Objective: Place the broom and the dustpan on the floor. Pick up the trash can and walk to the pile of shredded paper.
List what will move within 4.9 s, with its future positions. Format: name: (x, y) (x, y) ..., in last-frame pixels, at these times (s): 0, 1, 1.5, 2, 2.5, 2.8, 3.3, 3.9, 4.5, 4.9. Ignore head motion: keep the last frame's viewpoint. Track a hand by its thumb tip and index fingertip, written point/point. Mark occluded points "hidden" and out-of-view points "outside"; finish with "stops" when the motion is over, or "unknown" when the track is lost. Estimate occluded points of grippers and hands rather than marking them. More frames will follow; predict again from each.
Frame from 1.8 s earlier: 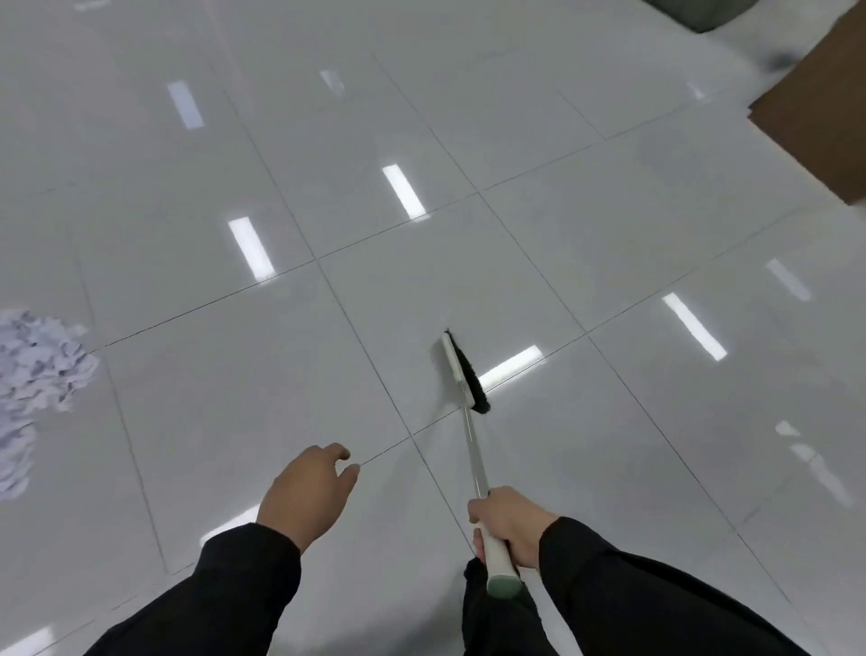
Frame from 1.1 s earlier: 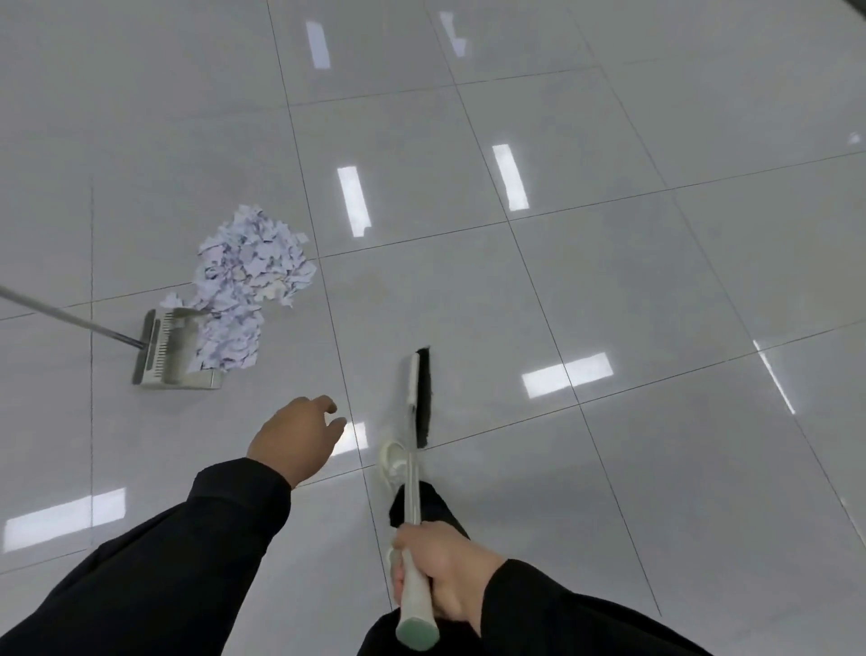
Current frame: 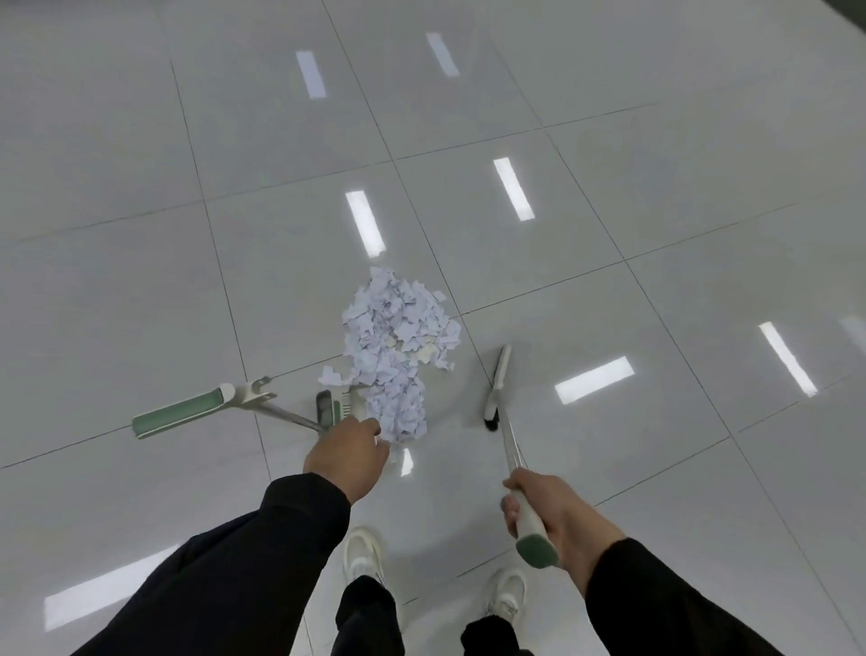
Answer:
broom with metal shaft and green-tipped handle: (513, 450) outside outside outside outside outside outside outside outside outside
left hand: (381, 436)/(375, 436) outside/(851, 366) outside outside outside outside outside outside outside outside
right hand: (504, 490)/(507, 490) outside outside outside outside outside outside outside outside outside

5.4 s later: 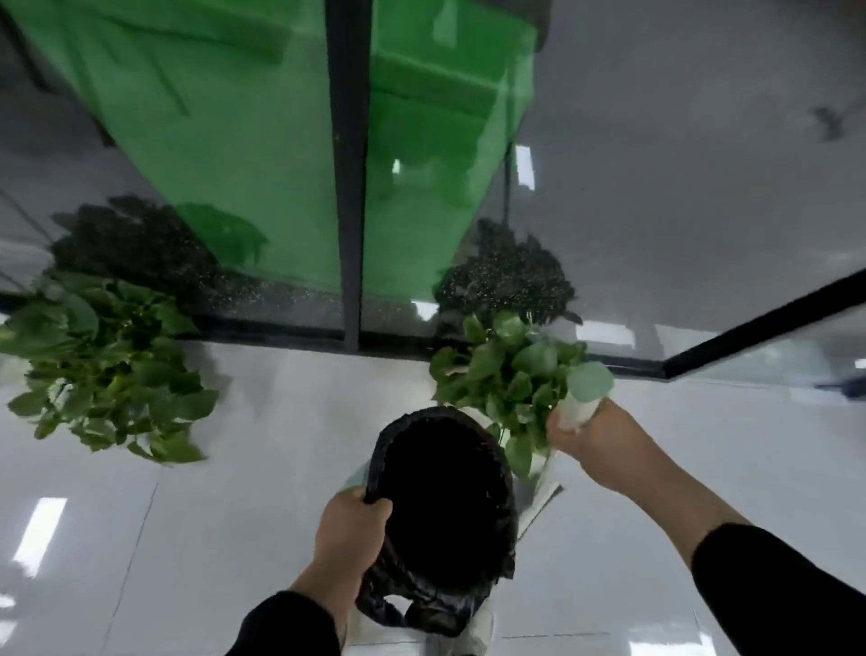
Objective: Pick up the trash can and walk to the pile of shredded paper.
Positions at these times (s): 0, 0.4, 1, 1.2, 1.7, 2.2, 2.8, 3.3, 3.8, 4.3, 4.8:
broom with metal shaft and green-tipped handle: (552, 453) outside hidden hidden hidden hidden hidden outside outside outside outside
small trash can with black liner: (440, 514) (589, 580) outside outside outside outside outside outside outside outside outside
left hand: (382, 514)/(375, 524) (573, 571)/(548, 566) outside outside outside outside outside outside outside outside outside
right hand: (541, 430)/(561, 433) outside unknown

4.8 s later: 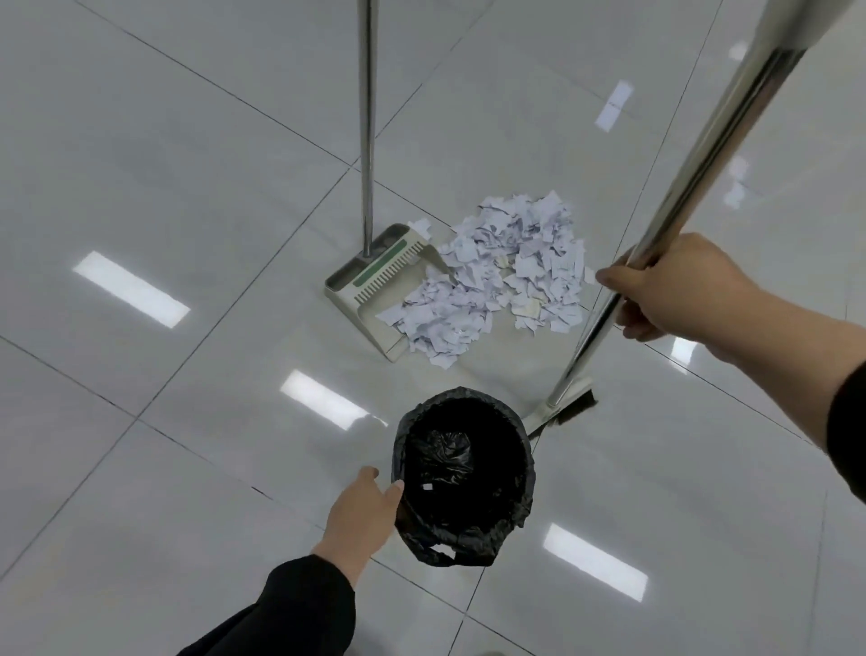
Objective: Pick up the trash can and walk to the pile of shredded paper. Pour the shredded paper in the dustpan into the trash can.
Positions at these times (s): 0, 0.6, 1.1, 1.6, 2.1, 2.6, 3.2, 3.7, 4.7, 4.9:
broom with metal shaft and green-tipped handle: (625, 284) outside hidden outside outside outside hidden hidden hidden hidden
long-handled white and green dustpan: (384, 283) (384, 283) (384, 283) outside outside outside outside outside hidden hidden
pile of shredded white paper: (498, 273) (498, 273) (498, 273) (498, 273) outside outside (520, 243) stops
right hand: (604, 276)/(616, 291) outside unknown

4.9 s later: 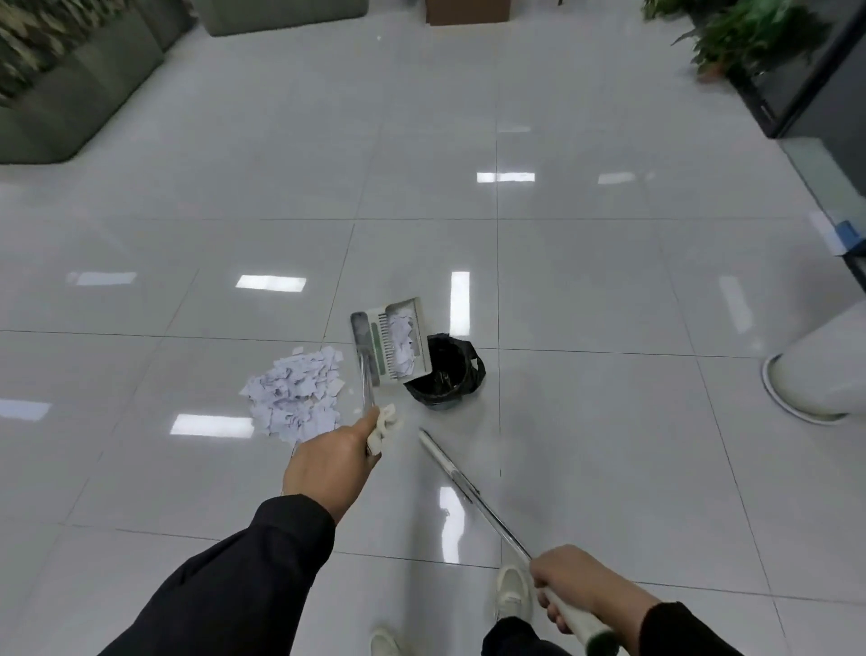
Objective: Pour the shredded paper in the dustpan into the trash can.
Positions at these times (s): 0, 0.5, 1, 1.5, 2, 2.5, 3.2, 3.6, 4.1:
broom with metal shaft and green-tipped handle: (503, 530) (521, 528) (534, 553) (530, 556) (544, 552) (625, 570) (625, 498) (627, 541) (535, 484)
long-handled white and green dustpan: (387, 345) (417, 336) (440, 344) (441, 338) (435, 330) (401, 484) (512, 475) (518, 462) (420, 478)
left hand: (376, 443)/(380, 398) (384, 504)/(397, 450) (410, 476)/(442, 432) (416, 471)/(447, 431) (416, 452)/(430, 400) (315, 484)/(315, 494) (485, 479)/(483, 484) (500, 458)/(491, 461) (369, 505)/(370, 519)
right hand: (544, 586)/(545, 592) (566, 592)/(565, 592) (577, 618)/(573, 617) (574, 628)/(571, 624) (584, 621)/(582, 621) (675, 644)/(672, 646) (645, 560)/(650, 556) (717, 620)/(695, 620) (620, 547)/(615, 571)

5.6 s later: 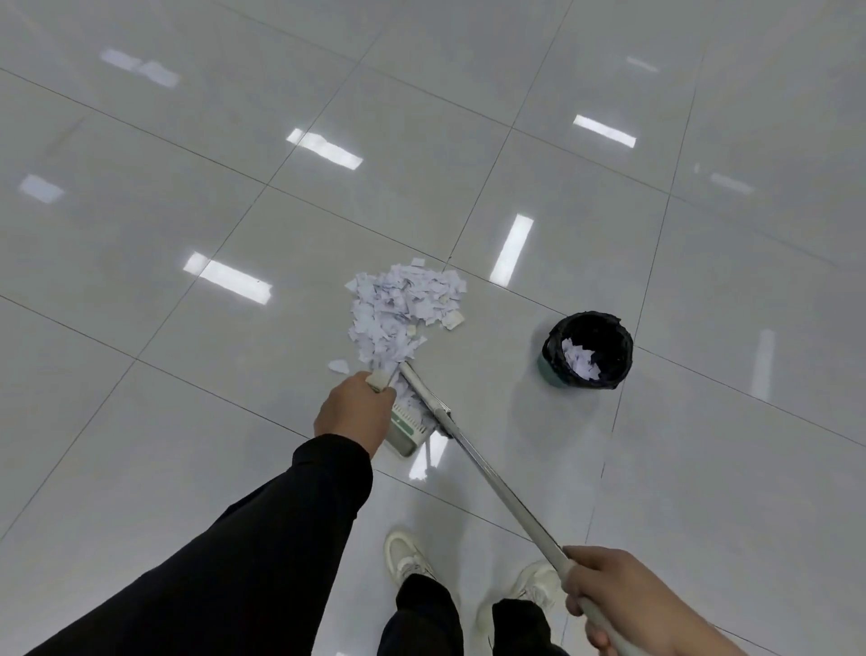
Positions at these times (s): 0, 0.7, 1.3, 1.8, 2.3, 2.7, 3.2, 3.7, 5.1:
broom with metal shaft and green-tipped handle: (511, 500) (499, 423) (518, 527) (637, 574) outside outside outside outside outside
long-handled white and green dustpan: (407, 423) (352, 459) (360, 462) (420, 485) (699, 551) outside outside outside (786, 476)
left hand: (386, 386)/(383, 398) (311, 472)/(317, 488) (333, 450)/(333, 457) (371, 527)/(381, 524) (627, 589)/(629, 574) (822, 615)/(813, 601) outside (829, 583)/(838, 535) (741, 527)/(724, 482)
right hand: (569, 596)/(568, 608) (551, 478)/(549, 482) (600, 605)/(578, 606) outside outside outside outside outside outside

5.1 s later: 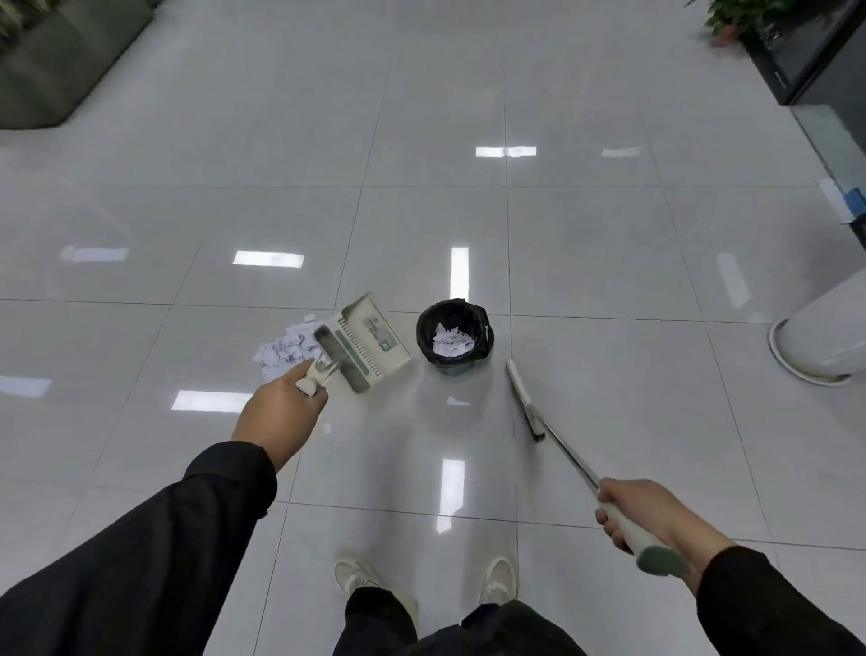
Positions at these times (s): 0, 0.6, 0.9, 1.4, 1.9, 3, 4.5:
broom with metal shaft and green-tipped handle: (574, 457) (441, 472) (365, 490) (256, 428) (157, 428) (255, 265) (191, 365)
long-handled white and green dustpan: (360, 346) (339, 438) (317, 430) (185, 472) (83, 529) (126, 377) (95, 400)
pile of shredded white paper: (288, 350) (288, 350) (288, 350) (288, 350) (288, 350) (288, 350) (89, 334)
left hand: (318, 385)/(321, 364) (310, 445)/(310, 452) (300, 439)/(308, 438) (140, 516)/(149, 520) (28, 600)/(45, 585) (76, 420)/(83, 422) (63, 407)/(63, 416)
right hand: (602, 503)/(601, 510) (449, 535)/(452, 542) (406, 550)/(406, 568) (288, 485)/(290, 488) (193, 420)/(198, 421) (287, 280)/(286, 285) (207, 401)/(205, 409)

